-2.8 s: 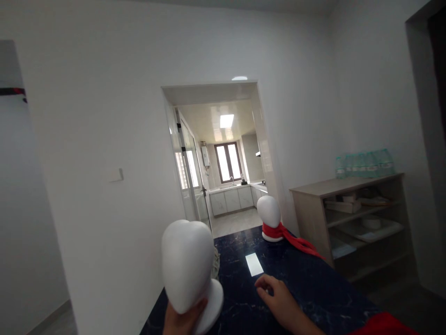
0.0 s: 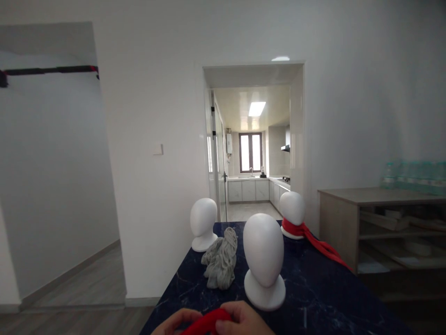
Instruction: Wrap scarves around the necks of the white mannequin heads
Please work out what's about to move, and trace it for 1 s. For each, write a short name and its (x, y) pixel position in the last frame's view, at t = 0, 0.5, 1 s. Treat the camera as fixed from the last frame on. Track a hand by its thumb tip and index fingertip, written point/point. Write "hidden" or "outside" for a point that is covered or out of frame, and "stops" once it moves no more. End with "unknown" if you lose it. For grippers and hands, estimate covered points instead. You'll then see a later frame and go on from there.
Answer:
red scarf: (208, 324) (242, 283) (275, 244)

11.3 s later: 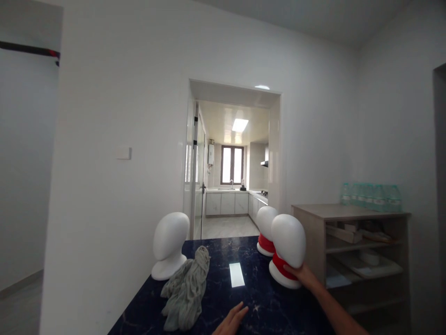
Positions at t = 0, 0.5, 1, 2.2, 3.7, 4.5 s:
white mannequin head: (170, 245) (170, 245) (170, 245) (170, 242) (235, 284) (234, 287)
left hand: outside/(248, 309) outside/(249, 309) outside/(250, 308) (172, 260)/(161, 252) (233, 324)/(226, 298) (233, 329)/(219, 293)
right hand: (285, 266)/(285, 256) (285, 274)/(285, 261) (281, 308)/(286, 310) (251, 314)/(249, 314) (244, 314)/(240, 288) outside/(237, 296)

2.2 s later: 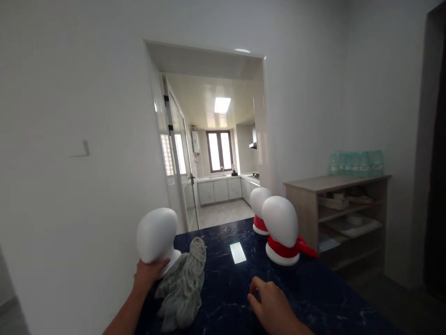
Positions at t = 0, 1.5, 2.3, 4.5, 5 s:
white mannequin head: (157, 242) (232, 275) (231, 278) (232, 279) (232, 283)
gray scarf: (183, 287) (183, 287) (183, 287) (183, 307) (161, 324)
left hand: (164, 258)/(150, 252) (236, 308)/(226, 285) (236, 314)/(218, 282) (205, 282)/(198, 281) (176, 286)/(174, 289)
right hand: (253, 297)/(250, 296) (245, 301)/(238, 275) (242, 326)/(236, 283) outside/(240, 286) (284, 332)/(271, 297)

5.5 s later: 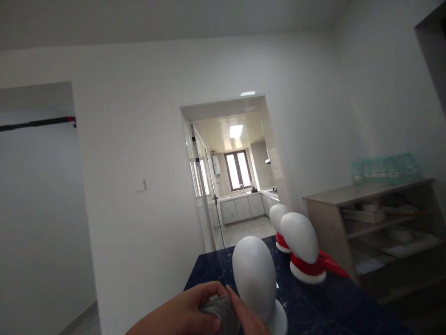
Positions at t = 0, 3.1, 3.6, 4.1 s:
gray scarf: (222, 315) (263, 225) (282, 224) (290, 252)
left hand: (220, 330)/(227, 309) (191, 166)/(203, 149) (219, 198)/(225, 193) (224, 224)/(228, 221)
right hand: outside/(219, 298) (348, 258)/(352, 250) (313, 238)/(317, 245) (294, 241)/(295, 244)

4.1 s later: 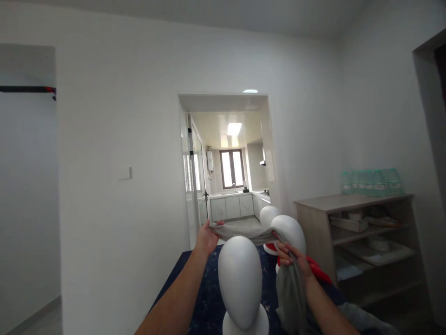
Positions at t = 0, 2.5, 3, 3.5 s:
gray scarf: (279, 256) (252, 328) stops
right hand: (283, 244)/(284, 247) (261, 322)/(262, 325) outside/(251, 332) outside/(255, 317)

